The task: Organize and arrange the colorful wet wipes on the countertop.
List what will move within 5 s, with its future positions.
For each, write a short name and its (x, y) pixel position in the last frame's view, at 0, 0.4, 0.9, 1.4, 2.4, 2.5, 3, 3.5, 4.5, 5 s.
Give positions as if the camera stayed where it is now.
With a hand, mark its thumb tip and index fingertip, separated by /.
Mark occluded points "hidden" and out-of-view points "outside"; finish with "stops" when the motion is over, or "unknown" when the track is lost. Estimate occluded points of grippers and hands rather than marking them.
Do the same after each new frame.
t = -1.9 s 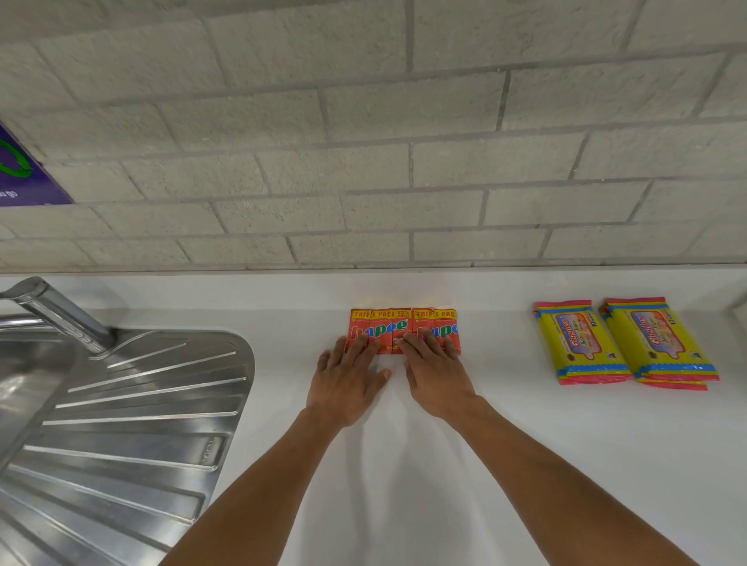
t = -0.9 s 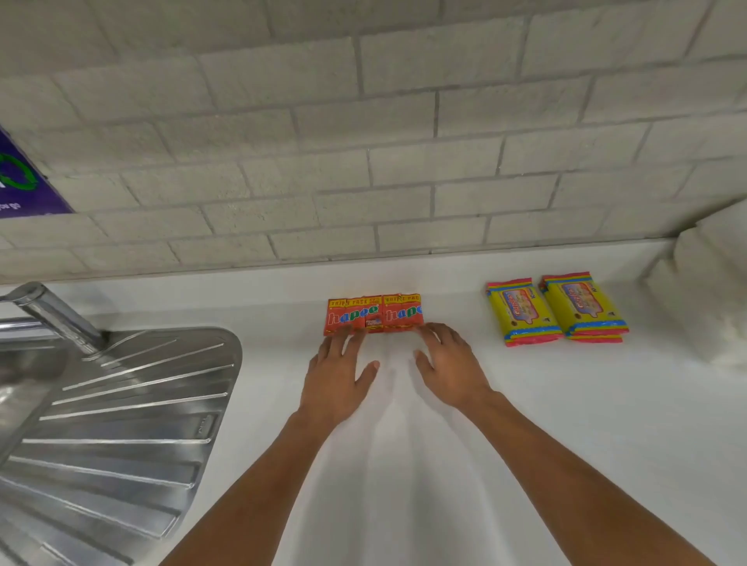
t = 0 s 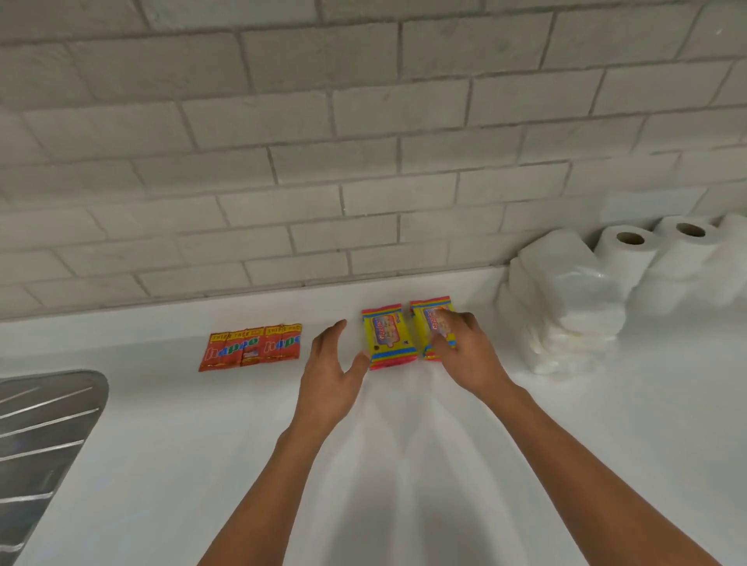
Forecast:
yellow wet wipes pack: (388, 335) (390, 333) (387, 335) (371, 337) (362, 337) stops
stacked yellow wet wipes packs: (434, 326) (439, 326) (429, 329) (411, 330) (402, 331) stops
left hand: (365, 350)/(343, 318) (388, 348)/(356, 327) (390, 341)/(384, 336) (372, 343)/(370, 334) (364, 346)/(360, 337) (364, 347)/(360, 336) (365, 348)/(359, 336) (363, 351)/(360, 334) (401, 397)/(380, 357) (462, 425)/(442, 376)
right hand: (436, 335)/(437, 314) (452, 318)/(456, 308) (440, 321)/(437, 322) (424, 325)/(414, 324) (423, 324)/(412, 324) (423, 325)/(410, 326) (415, 327)/(405, 325) (419, 330)/(409, 327) (450, 374)/(449, 348) (513, 402)/(507, 381)

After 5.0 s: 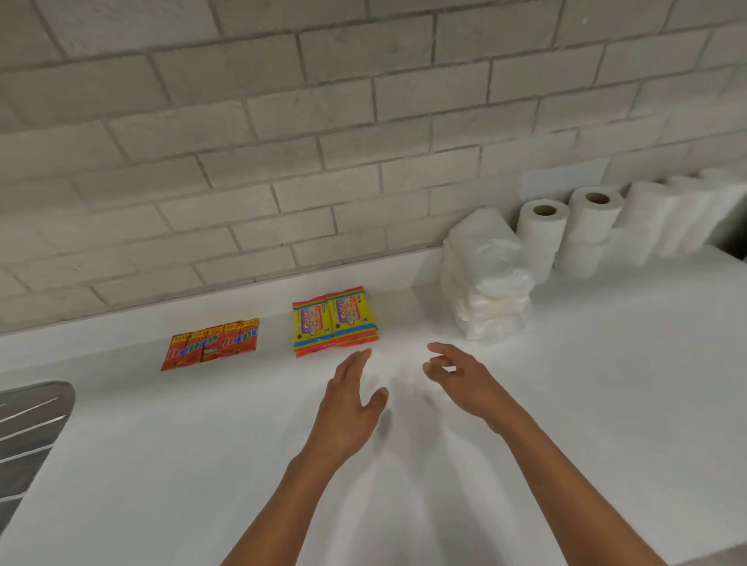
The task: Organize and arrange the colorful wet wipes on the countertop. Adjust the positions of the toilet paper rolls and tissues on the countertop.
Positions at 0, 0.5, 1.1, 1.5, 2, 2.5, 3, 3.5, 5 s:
stack of plastic-wrapped white tissues: (487, 274) (487, 274) (487, 274) (492, 271) (471, 276) (457, 281) stops
left hand: (382, 386)/(366, 347) (460, 331)/(443, 296) (476, 253)/(447, 253) (477, 252)/(479, 267) (453, 264)/(466, 276) (439, 269)/(449, 278) (435, 267)/(443, 278) (470, 281)/(449, 261) (582, 254)/(530, 243)
right hand: (425, 362)/(425, 346) (525, 294)/(518, 285) (546, 242)/(536, 248) (525, 239)/(495, 260) (504, 243)/(472, 262) (488, 249)/(458, 268) (503, 238)/(470, 268) (546, 270)/(534, 277) (629, 240)/(630, 224)

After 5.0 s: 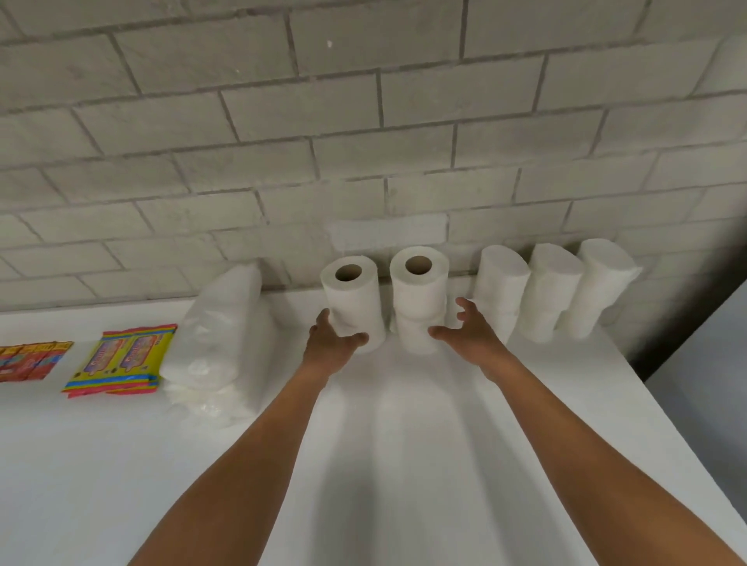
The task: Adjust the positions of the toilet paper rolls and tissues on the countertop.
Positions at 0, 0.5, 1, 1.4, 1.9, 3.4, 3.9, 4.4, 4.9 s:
toilet paper rolls with cardboard core: (420, 298) (410, 298) (407, 298) (408, 298) (407, 297) (395, 299) stops
left hand: (368, 334)/(326, 309) (379, 320)/(344, 299) (371, 320)/(339, 298) (374, 325)/(340, 297) (378, 325)/(346, 295) (366, 314)/(331, 297) (365, 327)/(324, 307) (382, 391)/(353, 367) (437, 405)/(407, 370)
right hand: (428, 326)/(458, 298) (406, 328)/(424, 296) (401, 324)/(422, 293) (396, 329)/(420, 297) (391, 328)/(418, 293) (375, 328)/(405, 291) (376, 332)/(412, 295) (415, 393)/(429, 372) (494, 409)/(502, 392)

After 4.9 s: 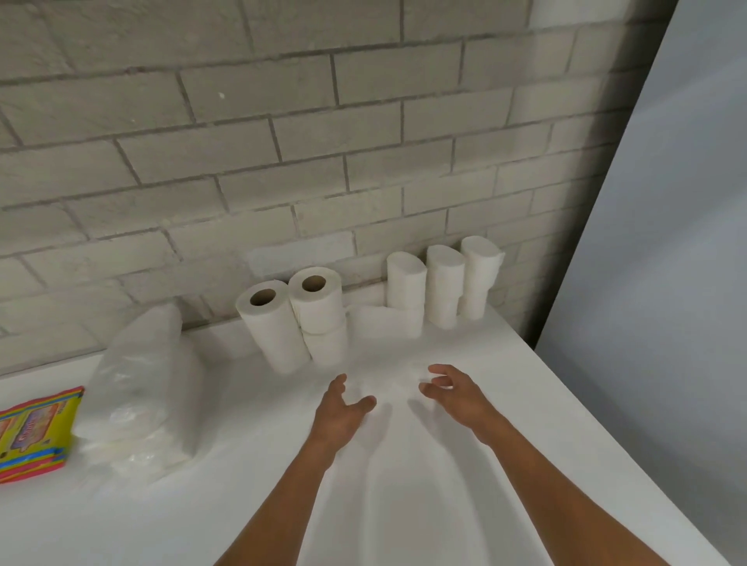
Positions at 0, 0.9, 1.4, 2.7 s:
flattened white tissue roll stack: (406, 294) (406, 294) (407, 293) (423, 286)
left hand: (373, 394)/(343, 372) (387, 320)/(375, 315) (388, 284)/(386, 293) (402, 273)/(400, 282)
right hand: (420, 385)/(426, 371) (512, 283)/(503, 283) (492, 266)/(482, 271) (490, 270)/(476, 273)

